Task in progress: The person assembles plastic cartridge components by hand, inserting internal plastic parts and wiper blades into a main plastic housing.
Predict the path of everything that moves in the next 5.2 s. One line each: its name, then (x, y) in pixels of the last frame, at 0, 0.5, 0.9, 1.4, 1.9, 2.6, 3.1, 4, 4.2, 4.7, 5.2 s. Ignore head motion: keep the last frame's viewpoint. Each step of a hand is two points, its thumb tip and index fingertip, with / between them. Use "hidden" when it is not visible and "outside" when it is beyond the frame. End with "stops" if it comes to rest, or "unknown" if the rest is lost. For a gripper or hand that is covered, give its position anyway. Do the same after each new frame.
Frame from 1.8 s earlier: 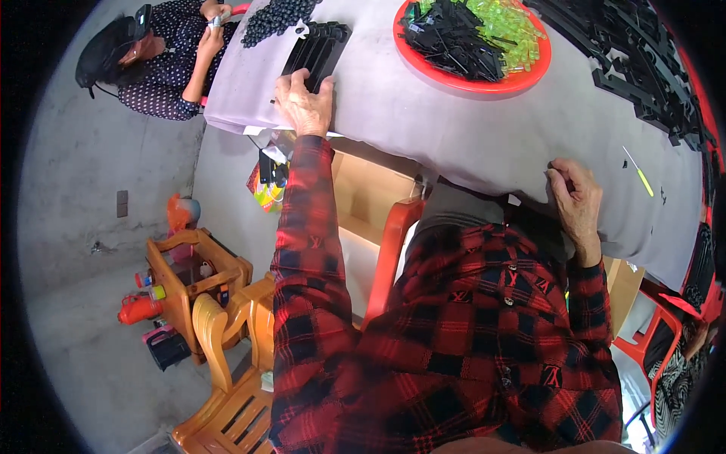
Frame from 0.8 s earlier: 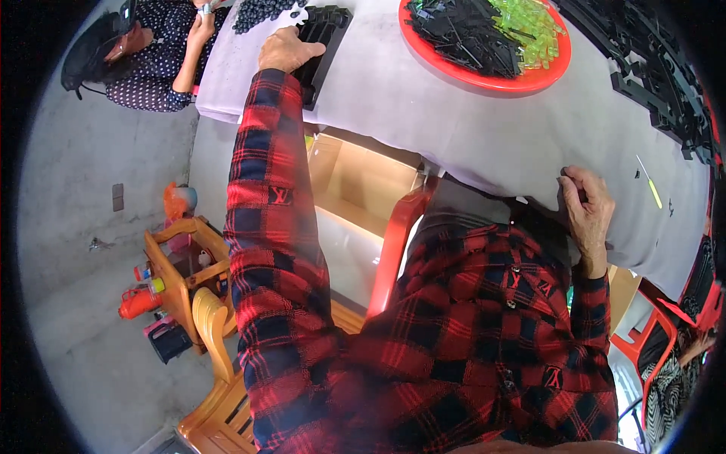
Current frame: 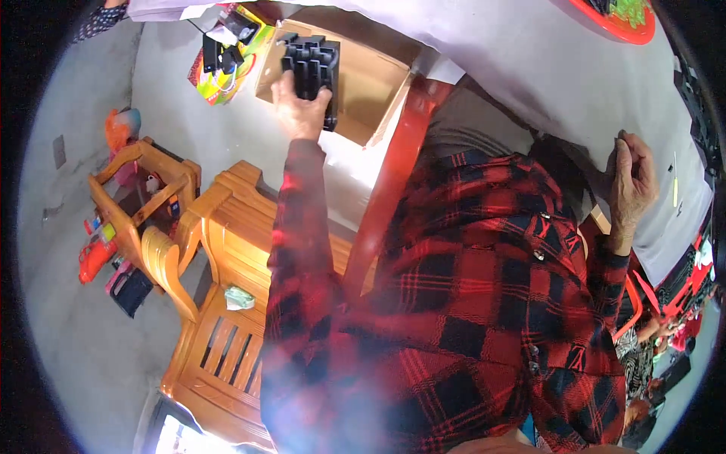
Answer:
stack of black plastic housings: (311, 75) (363, 82) (382, 91) (380, 93) (376, 99) (384, 108) (347, 102) (348, 100) (385, 103) (397, 100) (376, 95)
left hand: (326, 89)/(294, 72) (370, 99)/(350, 78) (385, 103)/(374, 86) (378, 109)/(370, 93) (346, 123)/(344, 120) (363, 128)/(360, 123) (329, 120)/(326, 118) (346, 123)/(342, 122) (383, 125)/(381, 124) (387, 115)/(384, 117) (294, 80)/(291, 75)
right hand: (621, 141)/(624, 135) (630, 159)/(635, 151) (639, 181)/(645, 174) (637, 176)/(644, 167) (627, 161)/(635, 153) (642, 179)/(650, 170) (627, 159)/(635, 149) (628, 155)/(636, 149) (636, 168)/(645, 161) (633, 165)/(643, 158) (603, 143)/(617, 142)

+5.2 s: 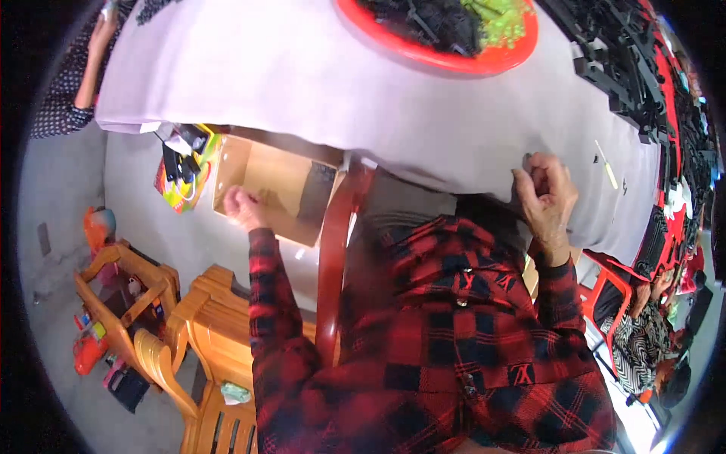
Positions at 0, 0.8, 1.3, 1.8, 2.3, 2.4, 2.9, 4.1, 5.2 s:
long black plastic housing: (607, 86) (607, 86) (594, 78) (540, 117) (524, 121) (528, 121) (533, 137) (537, 143) (542, 132)
left hand: (244, 190)/(241, 185) (475, 103)/(475, 84) (464, 97)/(469, 82) (490, 123)/(488, 74) (479, 130)/(488, 100) (482, 130)/(492, 101) (485, 137)/(498, 110) (496, 150)/(508, 126) (524, 200)/(549, 187)
right hand: (519, 170)/(531, 164) (553, 140)/(557, 128) (578, 78)/(579, 55) (505, 127)/(508, 106) (563, 132)/(581, 105) (557, 132)/(572, 105) (558, 154)/(570, 135) (559, 148)/(578, 125) (551, 166)/(556, 145)

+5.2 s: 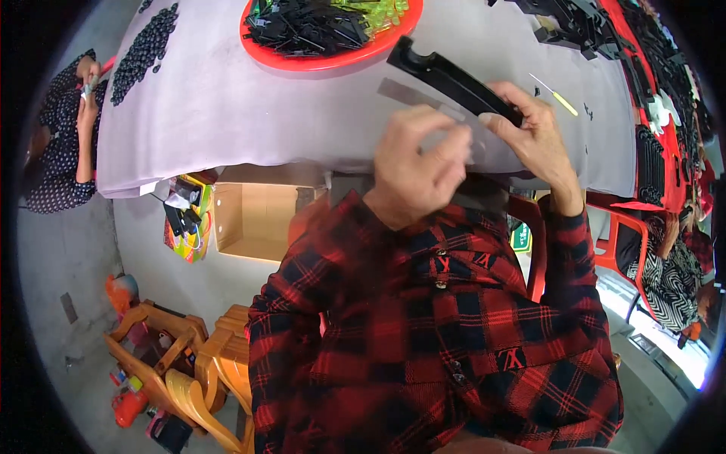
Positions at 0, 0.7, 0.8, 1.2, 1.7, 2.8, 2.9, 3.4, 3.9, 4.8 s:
long black plastic housing: (459, 86) (438, 100) stops
thin black plastic stick: (360, 2) (360, 2) (360, 2) (360, 2) (357, 3) (442, 149) (439, 148) (304, 51) (291, 27) hidden
small translucent green insert: hidden hidden hidden hidden hidden hidden hidden hidden (388, 12) (402, 92)
left hand: (460, 156)/(468, 131) (410, 113)/(386, 63) (411, 115)/(391, 71) (413, 112)/(398, 76) (416, 110)/(398, 77) (429, 160)/(429, 144) (420, 150)/(422, 137) (303, 57)/(302, 51) (318, 54)/(310, 46) (399, 101)/(391, 73)
right hand: (483, 115)/(483, 93) (462, 118)/(461, 89) (460, 121)/(458, 90) (407, 10)/(405, 2) (368, 6)/(366, 6) (451, 164)/(449, 149) (450, 158)/(448, 142) (461, 78)/(458, 67) (391, 15)/(385, 2) (424, 89)/(413, 77)

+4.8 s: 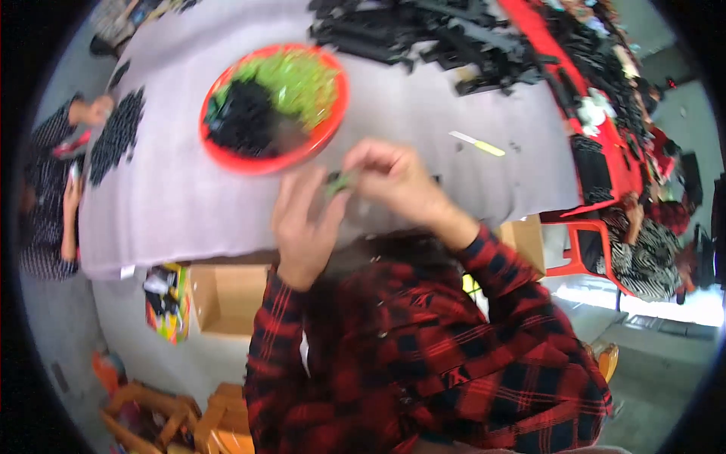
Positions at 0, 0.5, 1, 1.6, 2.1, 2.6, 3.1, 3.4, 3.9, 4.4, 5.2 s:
long black plastic housing: (372, 183) (372, 183) (372, 183) (373, 178) (381, 195) (377, 198) (373, 197) (378, 196) (382, 192) (379, 192) (366, 196)
small translucent green insert: (338, 184) (368, 216) (378, 223) (417, 183) (392, 185) (380, 193) (376, 191) (377, 191) (379, 191) (378, 191) (371, 193)
left hand: (337, 191)/(326, 169) (356, 222)/(357, 214) (365, 226)/(365, 214) (362, 198)/(357, 156) (373, 210)/(366, 190) (374, 215)/(369, 188) (368, 215)/(366, 185) (367, 213)/(367, 193) (366, 211)/(371, 196) (362, 212)/(365, 199) (361, 214)/(359, 200)
right hand: (356, 177)/(345, 169) (386, 214)/(379, 206) (393, 230)/(391, 221) (429, 188)/(428, 184) (410, 186)/(409, 178) (398, 192)/(394, 185) (391, 187)/(394, 180) (388, 188)/(393, 183) (381, 203)/(386, 197) (388, 209)/(390, 190) (379, 210)/(368, 199)

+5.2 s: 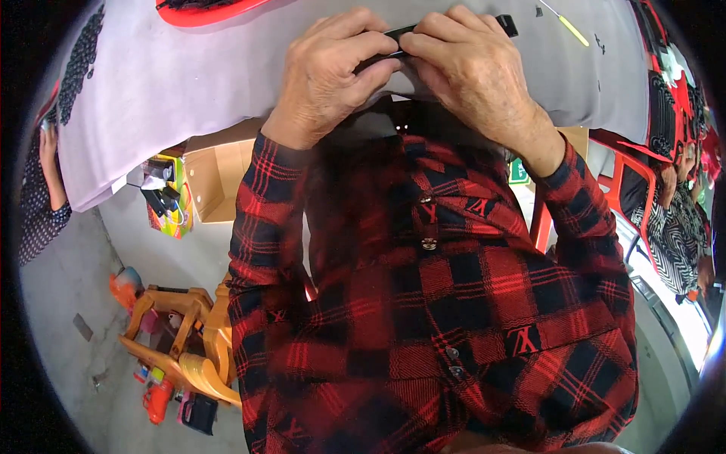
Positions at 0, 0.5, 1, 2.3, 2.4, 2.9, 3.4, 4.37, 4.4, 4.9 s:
long black plastic housing: (402, 41) (403, 38) (420, 38) (403, 47) (404, 47) (400, 27) (383, 26) (411, 24) stops
small translucent green insert: (411, 36) (404, 37) (419, 35) hidden hidden (400, 22) (403, 21) (411, 18) stops
left hand: (393, 64)/(391, 44) (391, 61)/(383, 44) (390, 68)/(383, 48) (390, 69)/(386, 56) (390, 70)/(386, 57) (369, 51)/(376, 24) (363, 44)/(361, 16) (403, 81)/(400, 71) (406, 85)/(403, 77) (403, 79)/(399, 65)
right hand: (420, 62)/(406, 43) (429, 57)/(423, 40) (468, 51)/(469, 41) (416, 71)/(415, 53) (419, 72)/(415, 54) (422, 37)/(422, 15) outside (448, 66)/(444, 67) (451, 72)/(447, 75) (446, 70)/(446, 79)

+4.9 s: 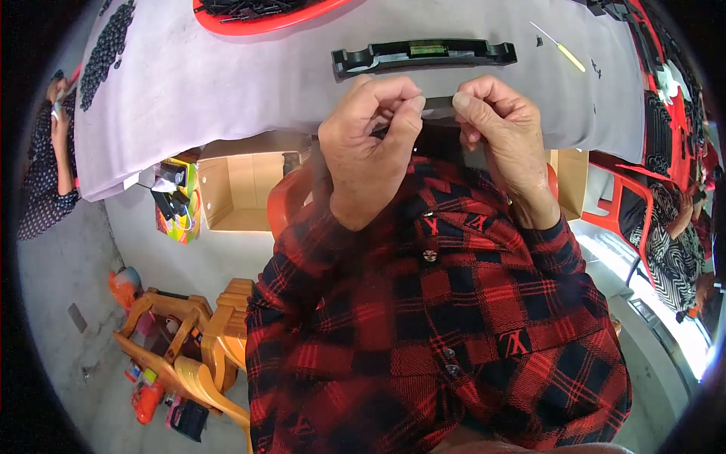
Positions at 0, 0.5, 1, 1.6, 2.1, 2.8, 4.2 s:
long black plastic housing: (427, 53) (429, 54) (436, 60) (437, 65) (438, 64) (433, 65) (449, 63)
flat black plastic strip: (439, 106) (442, 50) (442, 54) (448, 60) (452, 59) stops
left hand: (416, 102)/(414, 90) (409, 66)/(401, 14) (424, 75)/(428, 22) (429, 82)/(427, 29) (428, 82)/(427, 28) (428, 83)/(424, 25) (424, 87)/(434, 68)
right hand: (454, 96)/(454, 104) (464, 42)/(464, 57) (461, 43)/(464, 56) (463, 48)/(469, 62) (469, 46)/(472, 59) stops

